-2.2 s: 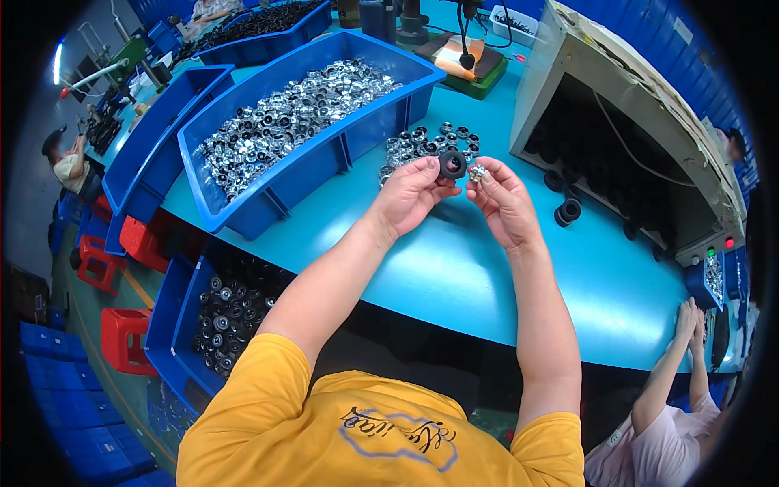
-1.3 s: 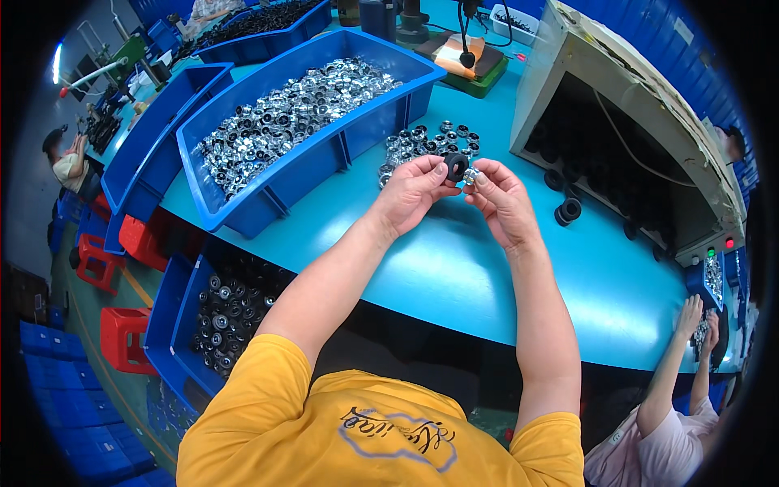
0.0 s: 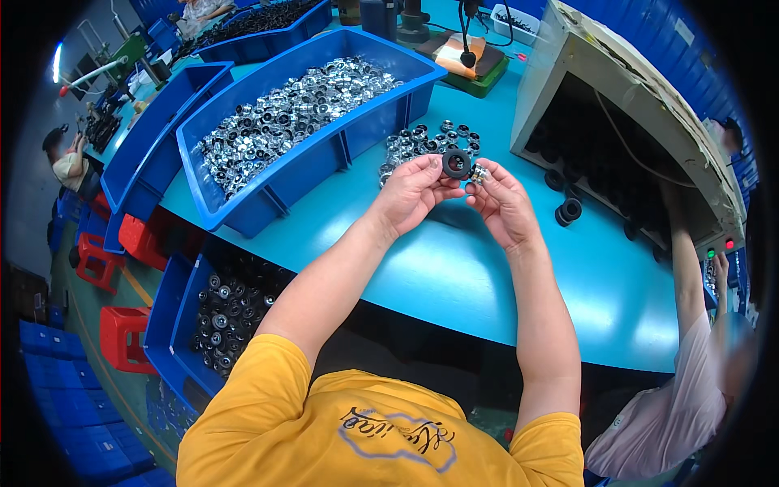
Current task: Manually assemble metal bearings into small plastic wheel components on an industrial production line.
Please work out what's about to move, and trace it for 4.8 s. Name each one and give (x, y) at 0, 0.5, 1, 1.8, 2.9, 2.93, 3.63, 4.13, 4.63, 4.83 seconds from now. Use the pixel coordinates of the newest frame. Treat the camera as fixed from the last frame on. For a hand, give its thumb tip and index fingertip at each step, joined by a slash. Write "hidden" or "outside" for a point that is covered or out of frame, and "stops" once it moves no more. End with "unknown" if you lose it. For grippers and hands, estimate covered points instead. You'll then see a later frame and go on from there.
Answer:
left hand: (437, 159)/(454, 161) (443, 165)/(453, 149) (460, 186)/(456, 153) (457, 183)/(457, 157) (434, 163)/(461, 167) (434, 163)/(461, 167) (438, 159)/(450, 168) (448, 167)/(455, 179) stops
right hand: (485, 171)/(474, 162) (484, 171)/(469, 161) (484, 171)/(469, 162) (482, 173)/(467, 161) (486, 170)/(473, 162) (486, 170)/(473, 162) (473, 177)/(470, 167) (455, 192)/(463, 186) (455, 193)/(461, 190) (456, 190)/(463, 193)

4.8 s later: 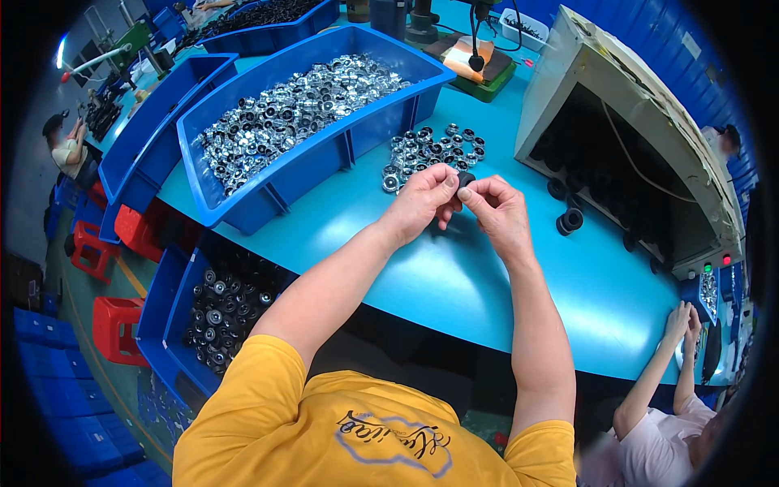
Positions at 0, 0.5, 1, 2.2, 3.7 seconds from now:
black rubber tire: (465, 181) (471, 186) (469, 188) (475, 195) (470, 184)
shiny metal bearing hub: hidden hidden (495, 218) hidden (506, 175)
right hand: (460, 195)/(467, 198) (467, 186)/(473, 195) (483, 175)/(473, 185) (481, 177)/(479, 185) (504, 169)/(501, 162)

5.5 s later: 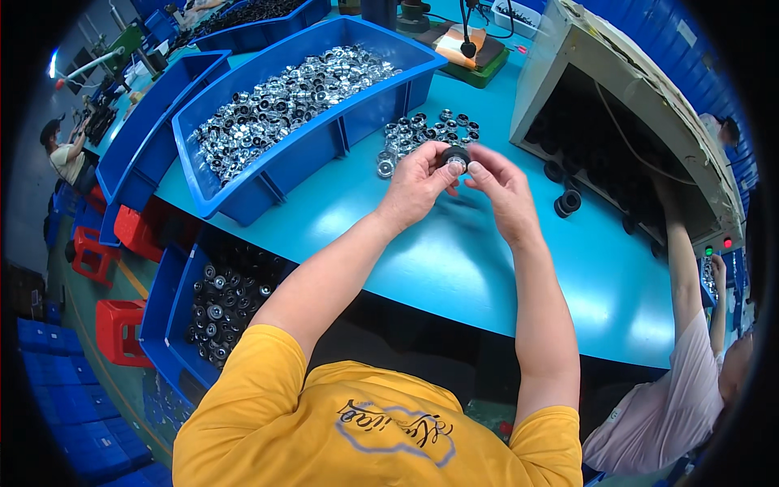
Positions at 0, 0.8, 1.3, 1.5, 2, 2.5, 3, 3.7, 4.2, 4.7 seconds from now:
black rubber tire: (454, 159) (458, 169) (460, 176) (460, 170) (461, 173) (467, 168) (458, 171) (459, 172) (447, 172) (335, 184)
shiny metal bearing hub: (456, 164) (458, 170) (461, 171) (462, 171) (463, 174) (471, 169) (460, 172) (459, 172) (449, 172) (395, 175)
left hand: (459, 164)/(458, 159) (459, 184)/(468, 152) (463, 191)/(468, 157) (467, 188)/(469, 154) (465, 193)/(471, 158) (467, 183)/(472, 156) (465, 179)/(470, 158) (467, 193)/(469, 159) (451, 193)/(451, 159) (340, 194)/(339, 164)
right hand: (464, 170)/(462, 154) (464, 169)/(460, 161) (461, 170)/(460, 165) (472, 164)/(463, 164) (467, 171)/(463, 164) (477, 161)/(465, 158) (475, 163)/(470, 155) (479, 158)/(467, 158) (575, 161)/(573, 154) (570, 206)/(584, 195)

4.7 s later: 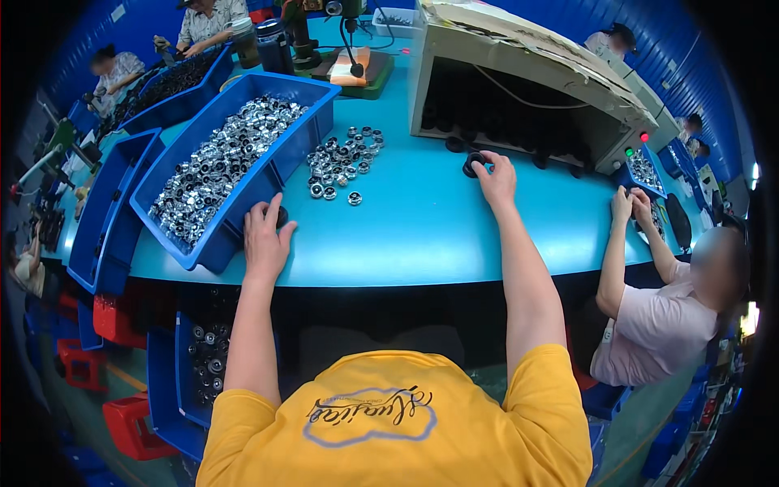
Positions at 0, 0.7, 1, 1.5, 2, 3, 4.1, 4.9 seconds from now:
shiny metal bearing hub: (322, 194) (276, 217) stops
black rubber tire: (477, 162) (385, 233) (381, 231) (376, 234) (358, 228) (371, 236) (405, 259) (415, 278)
shiny metal bearing hub: (354, 198) (354, 198) (354, 198) (354, 198) (354, 198) (391, 234) (413, 263) (412, 280)
left hand: (286, 224)/(278, 200) (378, 238)/(384, 239) (376, 236)/(383, 236) (369, 236)/(377, 237) (365, 239)/(363, 236) (383, 246)/(370, 241) (400, 267)/(410, 248) (415, 278)/(422, 270)
right hand: (475, 166)/(485, 153) (391, 235)/(390, 228) (386, 233)/(386, 226) (383, 234)/(382, 227) (358, 208)/(351, 192) (392, 243)/(391, 226) (413, 272)/(423, 256) (433, 296)/(442, 275)

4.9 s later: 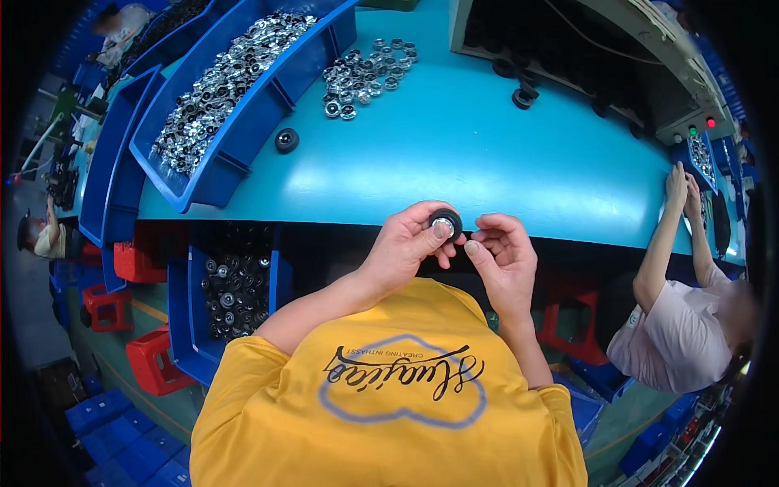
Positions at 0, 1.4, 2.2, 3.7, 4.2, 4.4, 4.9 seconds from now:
black rubber tire: (446, 223) (459, 228) (459, 245) (452, 240) (281, 140) stops
shiny metal bearing hub: (442, 226) (459, 228) (462, 245) (454, 240) (280, 139) stops
black rubber tire: (527, 94) (527, 94) (527, 94) (527, 94) (527, 94) (529, 92) (469, 129)
left hand: (445, 225)/(456, 213) (463, 240)/(470, 208) (457, 261)/(471, 222) (457, 265)/(462, 225) (307, 157)/(297, 126) (302, 159)/(284, 126) (337, 164)/(326, 140)
right hand: (465, 248)/(479, 224) (473, 242)/(472, 222) (467, 246)/(472, 236) (474, 234)/(466, 233) (531, 129)/(536, 125) (530, 102)/(538, 97) (474, 151)/(478, 134)

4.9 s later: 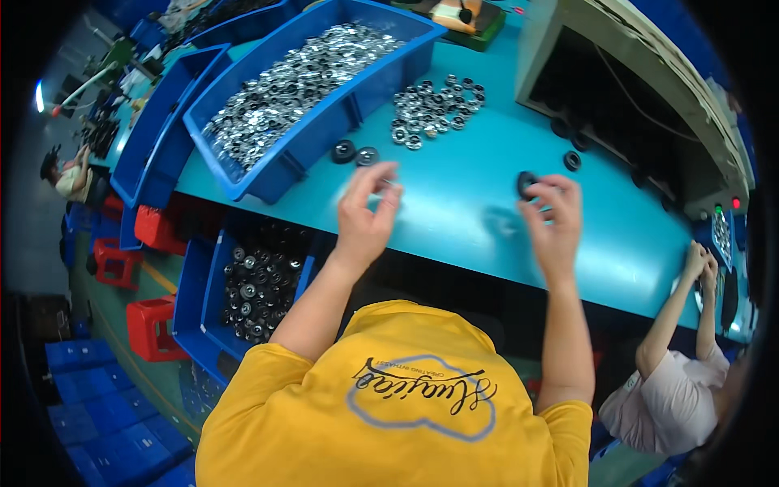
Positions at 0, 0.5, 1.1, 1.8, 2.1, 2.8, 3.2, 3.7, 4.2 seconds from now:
black rubber tire: (527, 186) (490, 237) (496, 248) (493, 252) (491, 251) stops
left hand: (400, 192)/(394, 166) (475, 238)/(486, 238) (482, 263)/(484, 243) (486, 271)/(485, 238) (486, 269)/(485, 236) (481, 266)/(482, 251) stops
right hand: (526, 206)/(533, 191) (486, 257)/(491, 241) (493, 264)/(496, 248) (508, 260)/(489, 256) (506, 257)/(486, 253) (502, 255)/(485, 257) stops

